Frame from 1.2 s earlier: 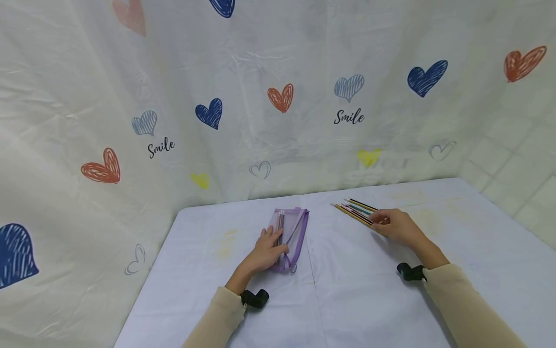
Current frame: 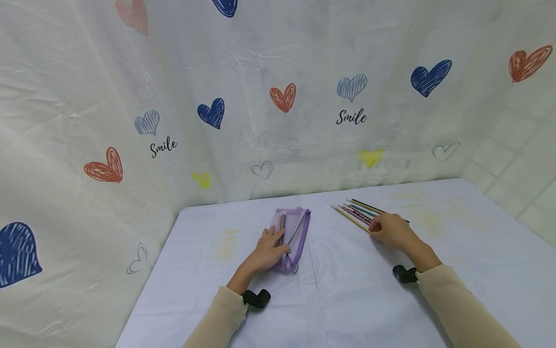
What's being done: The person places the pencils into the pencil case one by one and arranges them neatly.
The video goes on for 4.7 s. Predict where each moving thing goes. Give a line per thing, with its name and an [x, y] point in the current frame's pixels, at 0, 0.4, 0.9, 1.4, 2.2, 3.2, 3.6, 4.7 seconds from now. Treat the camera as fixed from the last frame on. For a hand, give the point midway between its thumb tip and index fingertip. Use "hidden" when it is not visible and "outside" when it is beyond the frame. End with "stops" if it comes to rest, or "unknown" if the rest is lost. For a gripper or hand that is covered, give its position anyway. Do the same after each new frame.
yellow pencil: [357, 223] [353, 227] [354, 229] [354, 226] [352, 218] [339, 233] [330, 236] [310, 237]
right hand: [379, 235] [378, 238] [381, 239] [379, 237] [369, 226] [355, 241] [344, 245] [318, 239]

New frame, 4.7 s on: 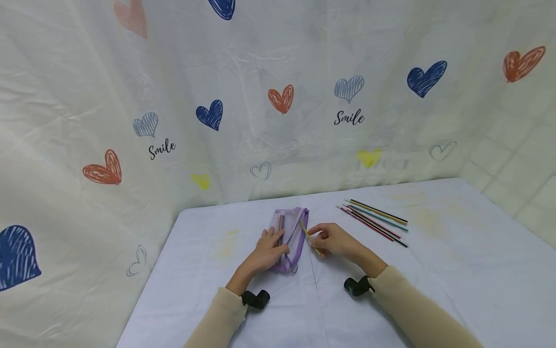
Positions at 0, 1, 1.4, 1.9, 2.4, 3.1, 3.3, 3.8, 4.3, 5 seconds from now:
yellow pencil: [308, 237] [296, 246] [293, 244] [289, 239] hidden hidden hidden hidden hidden hidden
right hand: [317, 240] [303, 243] [302, 242] [302, 241] [304, 239] [329, 220] [338, 219] [367, 221] [377, 223] [378, 232]

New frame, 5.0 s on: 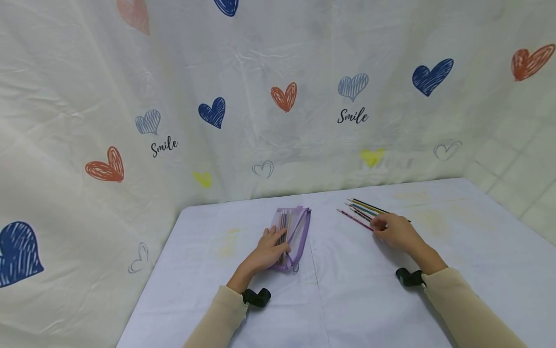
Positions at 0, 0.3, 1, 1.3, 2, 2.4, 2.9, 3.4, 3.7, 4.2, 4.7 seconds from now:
red and white pencil: [363, 224] [361, 227] [361, 229] [360, 227] [359, 224] [358, 224] [352, 228] [340, 235] [333, 239] [329, 236] [317, 237]
right hand: [381, 232] [382, 236] [382, 238] [380, 238] [375, 233] [370, 228] [361, 230] [350, 236] [342, 238] [331, 235] [321, 234]

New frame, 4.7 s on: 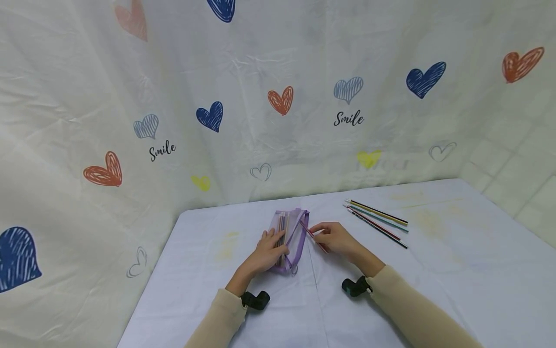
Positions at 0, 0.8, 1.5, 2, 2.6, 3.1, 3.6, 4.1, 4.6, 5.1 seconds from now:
red and white pencil: [313, 237] [303, 238] [302, 239] [297, 244] [289, 241] [285, 235] hidden hidden hidden hidden
right hand: [319, 236] [307, 237] [308, 237] [303, 239] [299, 241] [302, 237] [315, 233] [343, 224] [368, 219] [382, 220]

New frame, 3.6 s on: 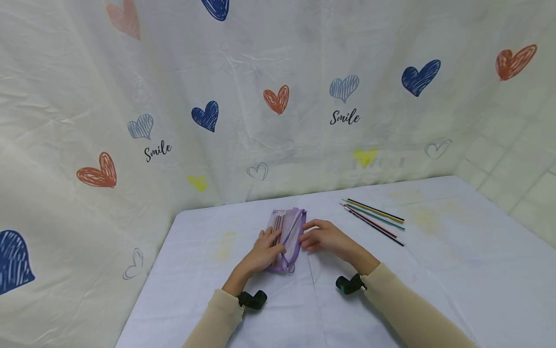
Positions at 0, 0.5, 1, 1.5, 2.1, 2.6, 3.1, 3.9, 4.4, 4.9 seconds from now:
dark striped pencil: [375, 227] [375, 227] [375, 227] [375, 227] [375, 227] [371, 227] [370, 229] [369, 221] [366, 219] [356, 222]
right hand: [312, 232] [340, 223] [365, 218] [378, 218] [387, 230] [389, 234] [393, 237] [383, 223] [376, 220] [364, 222]

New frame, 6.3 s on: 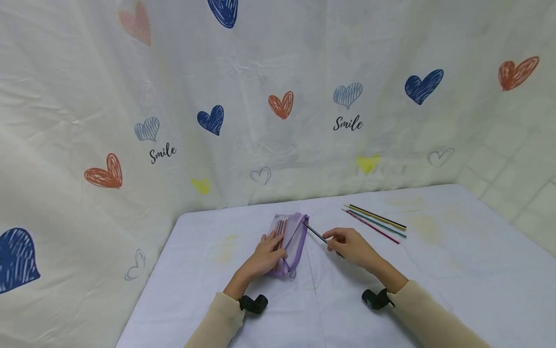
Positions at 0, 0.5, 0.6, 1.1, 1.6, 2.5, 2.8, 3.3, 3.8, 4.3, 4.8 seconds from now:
dark striped pencil: [324, 240] [315, 237] [313, 237] [306, 240] [299, 245] [288, 244] [285, 242] hidden hidden hidden hidden
right hand: [333, 240] [322, 236] [320, 237] [313, 238] [304, 242] [299, 242] [299, 241] [307, 236] [330, 228] [353, 225] [373, 220]

